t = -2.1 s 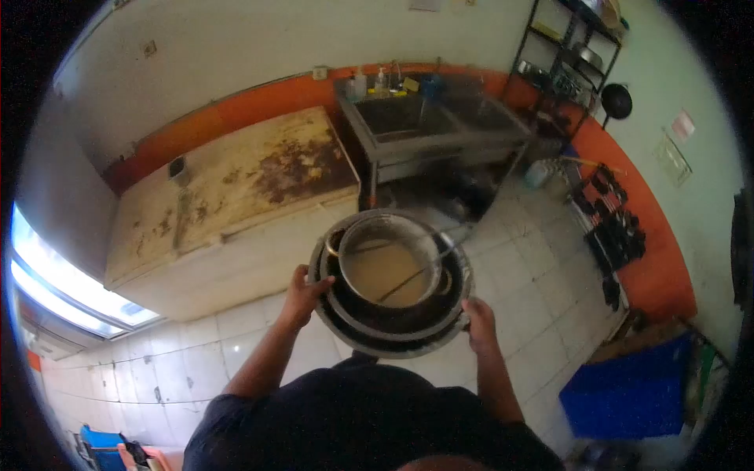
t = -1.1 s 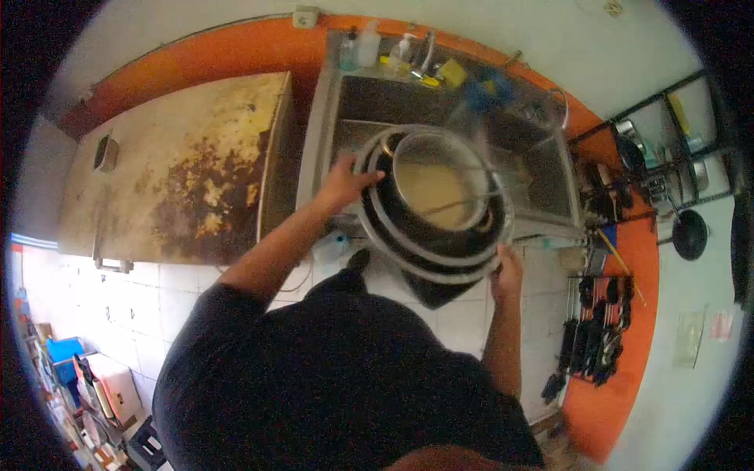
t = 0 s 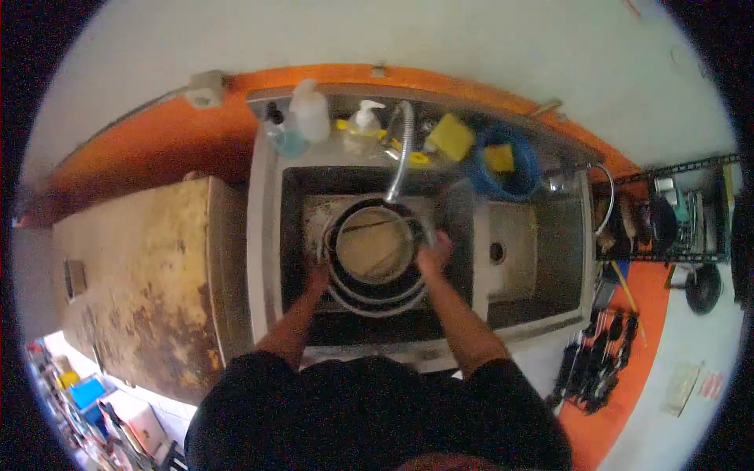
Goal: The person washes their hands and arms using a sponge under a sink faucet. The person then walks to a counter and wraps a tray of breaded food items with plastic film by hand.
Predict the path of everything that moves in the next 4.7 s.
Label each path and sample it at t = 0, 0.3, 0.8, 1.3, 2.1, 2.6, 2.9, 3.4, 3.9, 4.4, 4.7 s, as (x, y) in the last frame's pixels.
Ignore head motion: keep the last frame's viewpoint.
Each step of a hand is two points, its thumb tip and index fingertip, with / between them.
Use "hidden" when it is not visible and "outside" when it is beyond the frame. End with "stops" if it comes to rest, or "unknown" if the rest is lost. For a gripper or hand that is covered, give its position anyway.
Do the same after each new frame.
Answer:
left hand: (329, 255)/(314, 245) (350, 240)/(337, 223) (353, 229)/(364, 223) (360, 242)/(392, 236) (424, 252)/(424, 258) (420, 264)/(438, 264) (393, 216)/(409, 213) (352, 239)/(368, 234) (406, 258)/(415, 259) (386, 253)/(388, 255) (387, 257)/(387, 259)
right hand: (420, 238)/(434, 227) (400, 153)/(387, 157) (349, 221)/(350, 224) (313, 154)/(302, 161) (314, 260)/(315, 258) (300, 192)/(302, 198) (366, 176)/(360, 178) (313, 223)/(313, 222) (393, 184)/(396, 181) (493, 158)/(492, 152) (507, 142)/(508, 142)

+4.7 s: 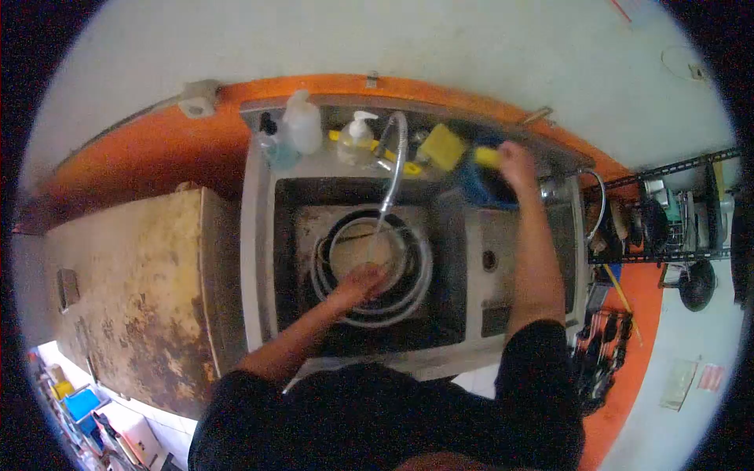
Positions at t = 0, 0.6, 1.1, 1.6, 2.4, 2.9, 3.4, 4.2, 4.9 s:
yellow sponge: (489, 157) (462, 310) (475, 315) (450, 320) (380, 291) (483, 162) (491, 166) stops
left hand: (381, 267)/(382, 270) (446, 309)/(444, 303) (474, 332)/(480, 335) (445, 331)/(453, 312) (424, 234)/(421, 231) (375, 285)/(373, 275) (388, 299)/(404, 288) (407, 305)/(416, 294) (389, 264)/(396, 269)
right hand: (499, 150)/(500, 150) (363, 296)/(369, 294) (344, 296)/(347, 296) (435, 207)/(426, 206) (364, 278)/(343, 279) (468, 172)/(486, 155) (256, 220)/(260, 221) (293, 213)/(288, 223) (381, 275)/(381, 259)

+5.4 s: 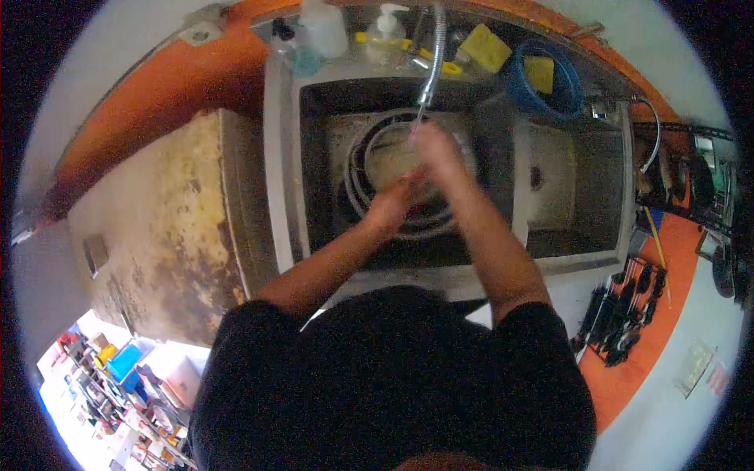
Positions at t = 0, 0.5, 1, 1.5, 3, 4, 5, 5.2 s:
chrome faucet handle: (422, 68) (422, 68) (442, 78) (461, 191) hidden hidden hidden hidden
left hand: (407, 167)/(422, 166) (302, 247)/(311, 238) (272, 365)/(271, 359) (343, 418)/(341, 415) (281, 451)/(279, 447) outside/(262, 470) (249, 467)/(250, 465) (242, 466)/(243, 464)
right hand: (417, 121)/(409, 120) (422, 58)/(424, 56) (439, 82)/(446, 75) (445, 310)/(442, 296) (246, 380)/(248, 374) (218, 421)/(217, 417) (208, 444)/(208, 440) (202, 433)/(201, 430)

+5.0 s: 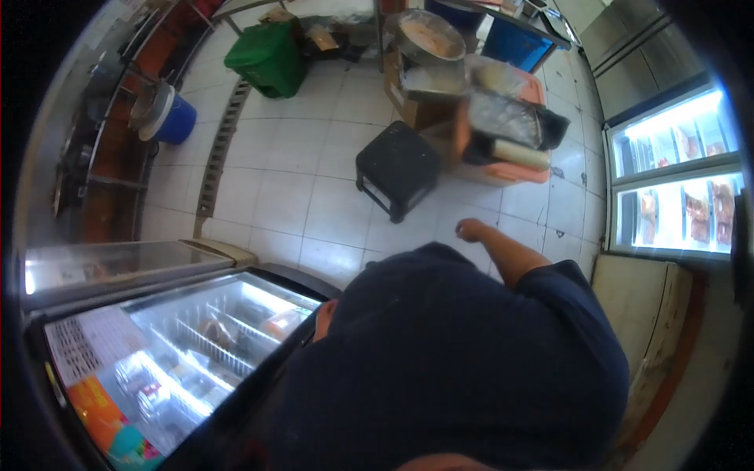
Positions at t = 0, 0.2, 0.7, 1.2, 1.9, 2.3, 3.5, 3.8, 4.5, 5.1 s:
roll of plastic film: (520, 154) (520, 154) (520, 159) (525, 162) (385, 135) (212, 131) outside outside stops
left hand: (335, 300)/(334, 298) (334, 274)/(335, 272) (329, 291)/(329, 293) (323, 280)/(322, 282) (270, 225)/(271, 228) (182, 136)/(204, 128) outside/(291, 3) outside outside outside
right hand: (457, 235)/(458, 232) (463, 209)/(466, 209) (490, 149)/(492, 158) (496, 164)/(504, 165) (390, 151)/(398, 151) (249, 87)/(247, 87) outside outside outside outside

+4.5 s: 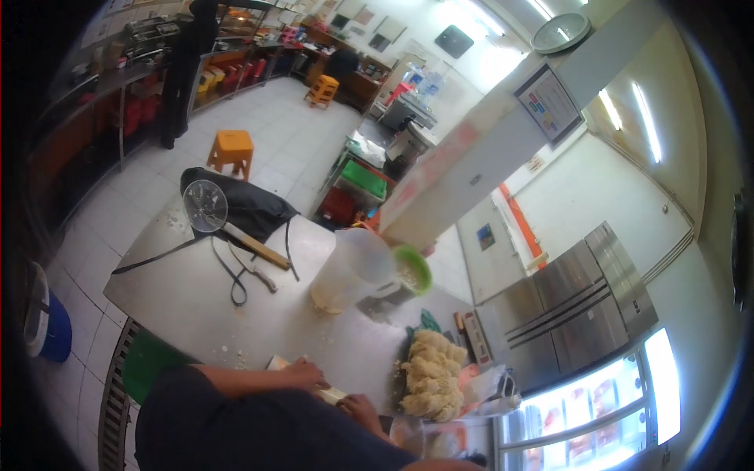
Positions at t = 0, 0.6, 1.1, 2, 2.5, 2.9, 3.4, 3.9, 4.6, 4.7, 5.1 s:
tray of breaded food: (432, 376) (432, 376) (432, 376) (432, 376) (432, 376) (432, 376) (432, 376) (428, 377) (410, 367) (410, 367) (391, 361)
left hand: (320, 398)/(326, 384) (315, 397)/(319, 386) (313, 402)/(320, 391) (331, 393)/(332, 391) (302, 393)/(303, 385) (298, 375)/(295, 370) (304, 363)/(310, 360) (302, 362)/(309, 355) stops
right hand: (341, 405)/(339, 400) (337, 392)/(337, 391) (344, 407)/(344, 406) (365, 397)/(365, 394) (336, 412)/(344, 401) (351, 408)/(352, 407) (392, 404)/(388, 402) (411, 414)/(414, 411) (374, 408)/(367, 407) (392, 415)/(387, 414) (424, 409)/(428, 410)

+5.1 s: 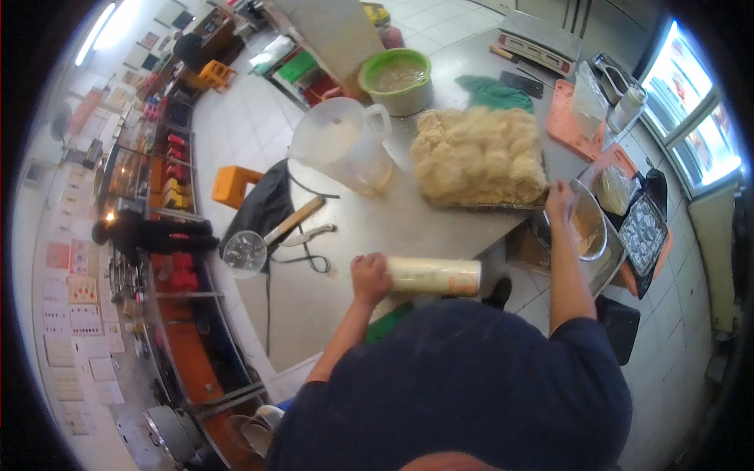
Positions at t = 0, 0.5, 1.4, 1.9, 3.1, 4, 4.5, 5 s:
roll of plastic film: (429, 277) (429, 262) (406, 279) (436, 273) (457, 253) (454, 246) stops
left hand: (384, 269)/(383, 256) (374, 252)/(372, 249) (417, 260)/(425, 251) (396, 303)/(394, 296) (401, 276)/(399, 259) (308, 248)/(296, 237) (351, 44)/(355, 34) (421, 68)/(422, 69)
right hand: (553, 181)/(559, 178) (483, 236)/(486, 228) (419, 254)/(415, 240) (440, 281)/(453, 280) (486, 262)/(491, 262) (625, 257)/(623, 247) (579, 23)/(575, 18) (504, 68)/(500, 67)

